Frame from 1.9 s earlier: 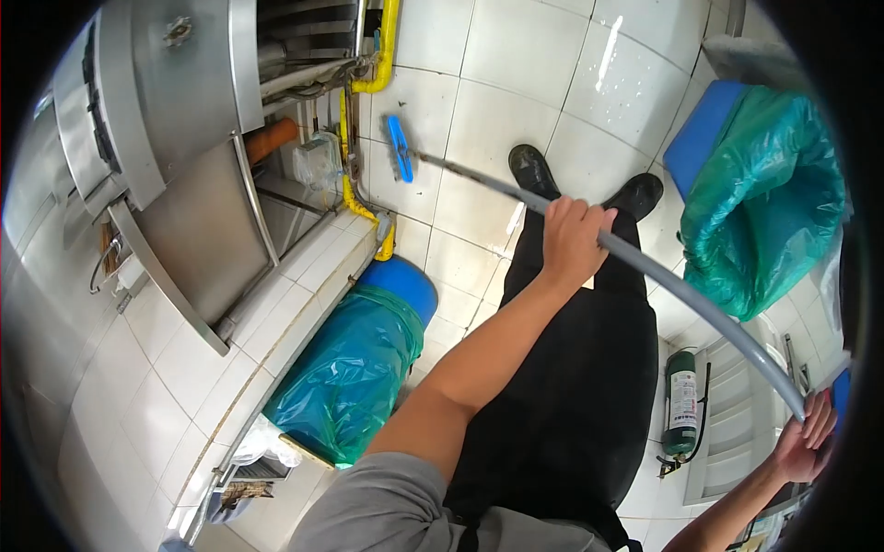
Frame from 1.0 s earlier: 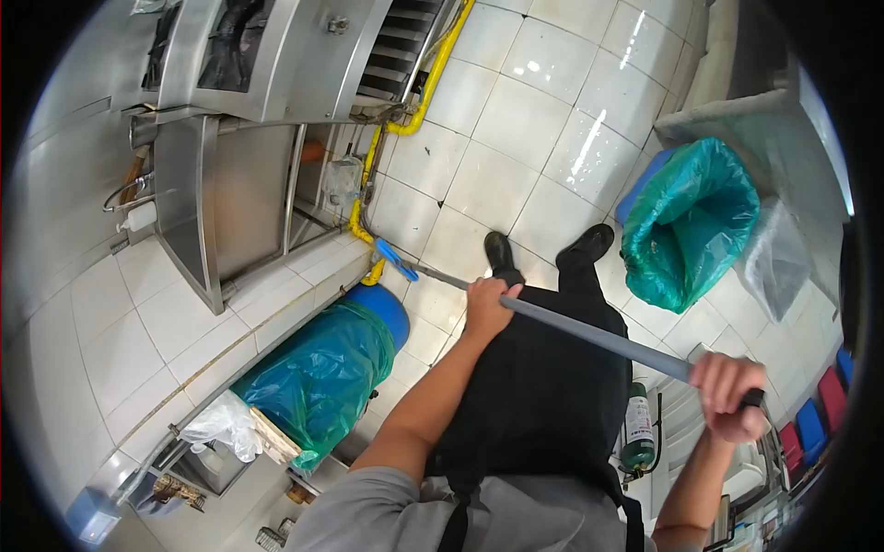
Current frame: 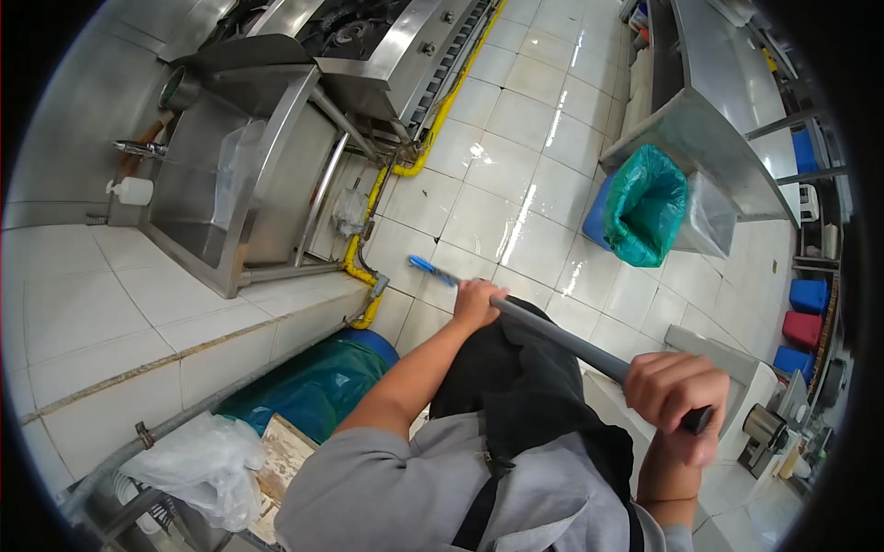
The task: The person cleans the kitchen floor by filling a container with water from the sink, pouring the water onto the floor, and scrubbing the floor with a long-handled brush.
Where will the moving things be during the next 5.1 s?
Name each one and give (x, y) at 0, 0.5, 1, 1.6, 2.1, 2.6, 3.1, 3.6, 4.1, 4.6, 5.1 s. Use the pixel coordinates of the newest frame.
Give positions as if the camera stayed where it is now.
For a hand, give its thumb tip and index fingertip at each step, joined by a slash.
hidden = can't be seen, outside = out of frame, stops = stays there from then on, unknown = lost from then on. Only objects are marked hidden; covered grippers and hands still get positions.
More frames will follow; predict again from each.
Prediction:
long-handled floor brush with blue head: (503, 305) (481, 378) (464, 341) (447, 197) (478, 152) (586, 175) (570, 222) (549, 249) (545, 235) (547, 222) (550, 210)
left hand: (505, 293)/(492, 300) (488, 334)/(477, 335) (470, 306)/(461, 316) (477, 216)/(466, 225) (496, 170)/(487, 177) (574, 195)/(563, 197) (601, 257)/(592, 249) (587, 273)/(580, 264) (584, 262)/(577, 257) (580, 251)/(573, 247) (575, 238)/(570, 234)
right hand: (672, 453)/(668, 428) outside (559, 538)/(581, 519) (521, 386)/(556, 376) (568, 267)/(599, 265) (740, 273)/(732, 287) (681, 335)/(682, 338) (657, 356)/(662, 359) (660, 347)/(665, 350) (654, 334)/(661, 338) (647, 317)/(652, 321)

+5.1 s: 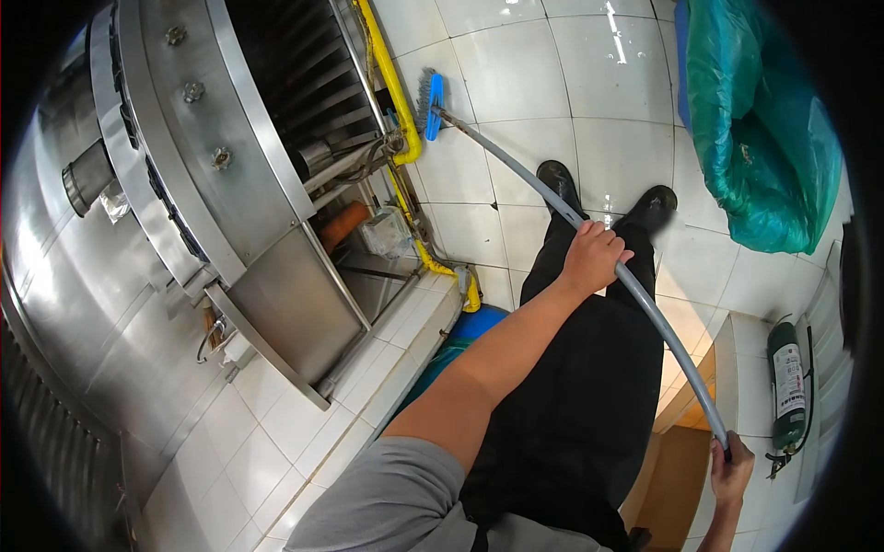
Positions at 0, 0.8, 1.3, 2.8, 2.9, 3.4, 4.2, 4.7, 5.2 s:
long-handled floor brush with blue head: (568, 213) (587, 225) (583, 216) (545, 186) (570, 194) (582, 181) (523, 171) (549, 177) (639, 226)
left hand: (630, 258)/(617, 255) (649, 271)/(640, 270) (642, 256)/(633, 258) (611, 236)/(610, 235) (626, 245)/(624, 246) (637, 241)/(636, 244) (573, 205)/(571, 208) (596, 211)/(596, 214) (682, 315)/(681, 312)
right hand: (721, 440)/(725, 448) (734, 454)/(737, 463) (732, 452)/(737, 459) (724, 438)/(733, 446) (739, 455)/(753, 438) (743, 446)/(752, 432) (703, 397)/(713, 404) (723, 403)/(733, 410) unknown

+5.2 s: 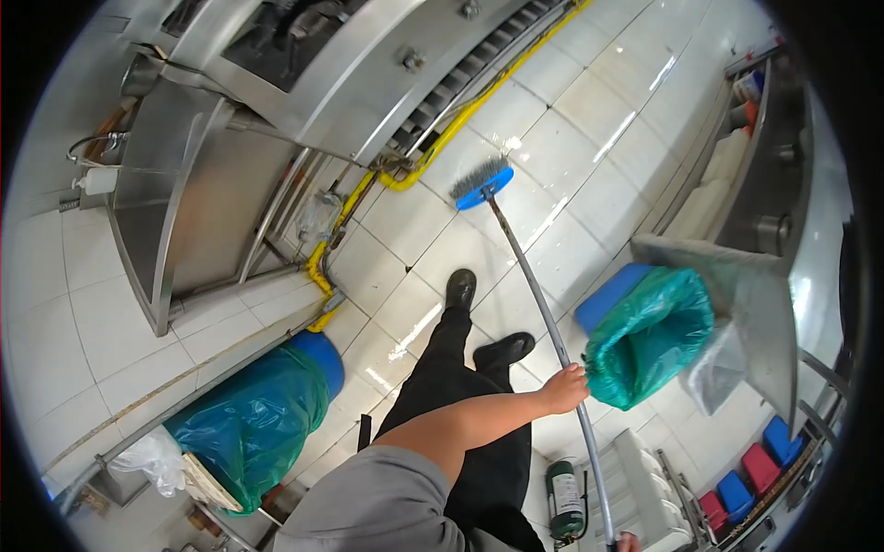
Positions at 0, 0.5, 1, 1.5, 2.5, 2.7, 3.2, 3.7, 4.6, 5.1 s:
long-handled floor brush with blue head: (561, 351) (632, 363) (539, 349) (524, 376) outside outside outside outside outside (205, 480)
left hand: (577, 397)/(576, 396) (632, 340)/(634, 336) (582, 321)/(581, 316) (573, 323)/(564, 318) (407, 460)/(404, 458) (415, 460)/(412, 454) (400, 462)/(398, 460) (409, 472)/(404, 467) (373, 422)/(376, 421) (454, 460)/(459, 429)

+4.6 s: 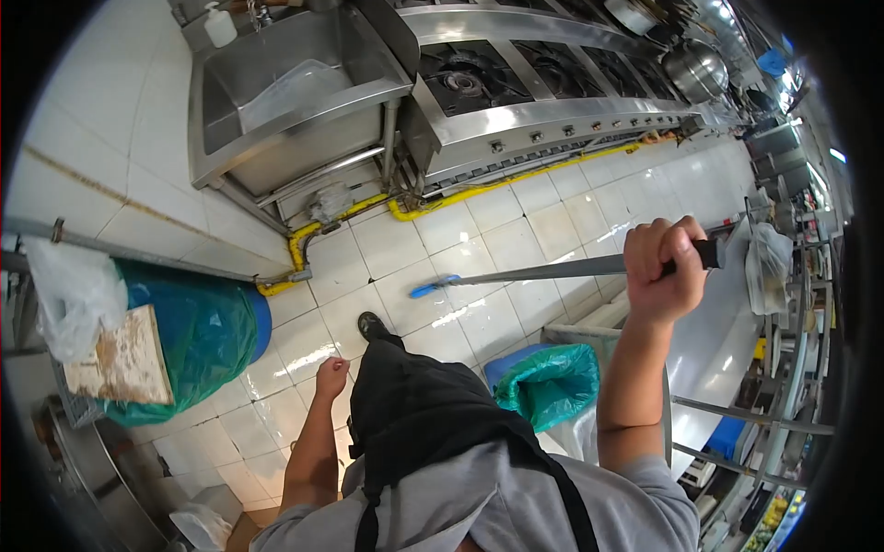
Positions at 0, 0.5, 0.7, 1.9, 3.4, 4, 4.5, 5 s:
long-handled floor brush with blue head: (541, 272) (494, 248) (573, 181) (534, 209) (471, 207) (477, 199) (470, 188) (496, 197)
left hand: (348, 362)/(345, 365) (534, 290)/(549, 266) (615, 167)/(596, 182) (624, 106)/(608, 118) (518, 96)/(498, 105) (611, 85)/(607, 101) (602, 92)/(573, 87) (582, 66)/(569, 70)
right hand: (680, 235)/(671, 255) (737, 325)/(728, 302) (644, 224)/(655, 203) (549, 203)/(548, 205) (484, 197)/(485, 199) (485, 195)/(484, 194) (478, 187)/(475, 187) (497, 199)/(498, 201)

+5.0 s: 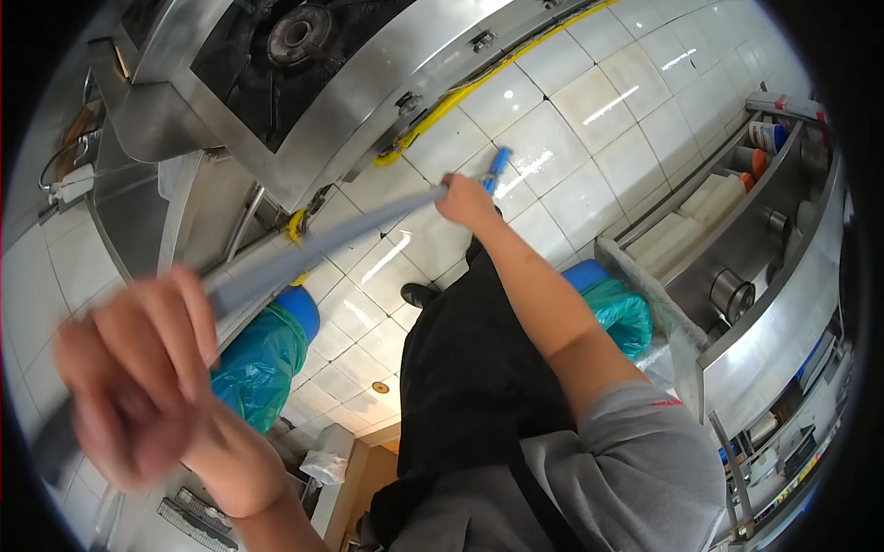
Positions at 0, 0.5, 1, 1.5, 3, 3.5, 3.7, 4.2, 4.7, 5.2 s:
long-handled floor brush with blue head: (434, 195) (410, 221) (388, 196) (359, 338) (158, 333) stops
clear rectangular plastic container: (170, 178) (170, 178) (170, 178) (170, 178) (158, 167) (208, 142) (207, 144) (200, 163) (137, 189) (151, 269)
right hand: (437, 196)/(445, 188) (410, 214)/(418, 213) (388, 192)/(394, 192) (370, 347)/(366, 322) (144, 136)/(152, 124) (182, 100)/(187, 91) (181, 99)/(190, 93) (178, 117)/(188, 112) (107, 147)/(116, 139) (123, 257)/(138, 250)

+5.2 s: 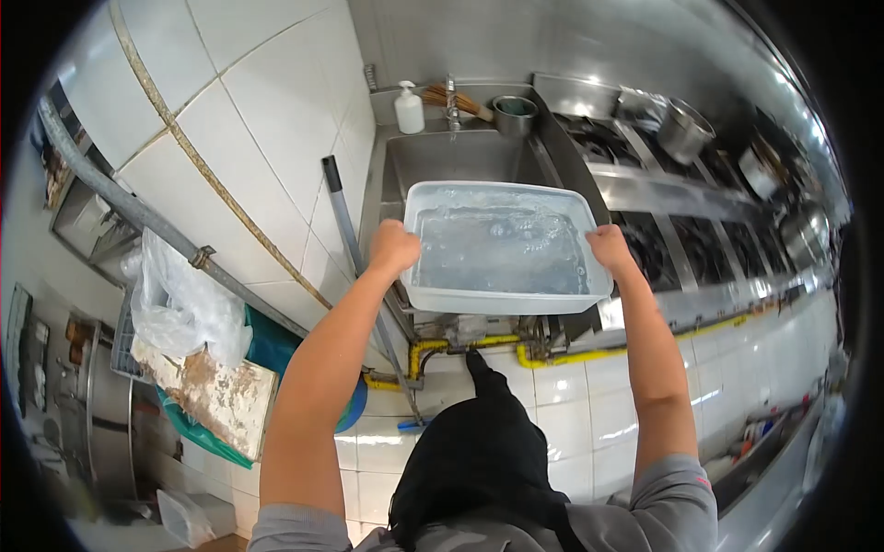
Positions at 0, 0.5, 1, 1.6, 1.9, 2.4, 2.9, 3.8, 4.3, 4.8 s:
clear rectangular plastic container: (503, 248) (548, 442) outside (526, 513) (505, 393) (488, 342) (506, 419) (502, 341) (511, 450) (524, 500)
left hand: (408, 236)/(404, 243) (479, 417)/(468, 422) (519, 517)/(506, 520) (490, 484)/(481, 485) (466, 367)/(465, 368) (446, 315)/(441, 318) (466, 405)/(461, 407) (448, 323)/(451, 322) (464, 430)/(468, 423) (461, 479)/(467, 481)
right hand: (585, 237)/(591, 249) (620, 455)/(619, 466) outside (562, 548)/outside (554, 412)/(554, 418) (528, 352)/(527, 358) (543, 458)/(540, 467) (541, 336)/(543, 341) (547, 486)/(545, 485) (577, 480)/(577, 489)

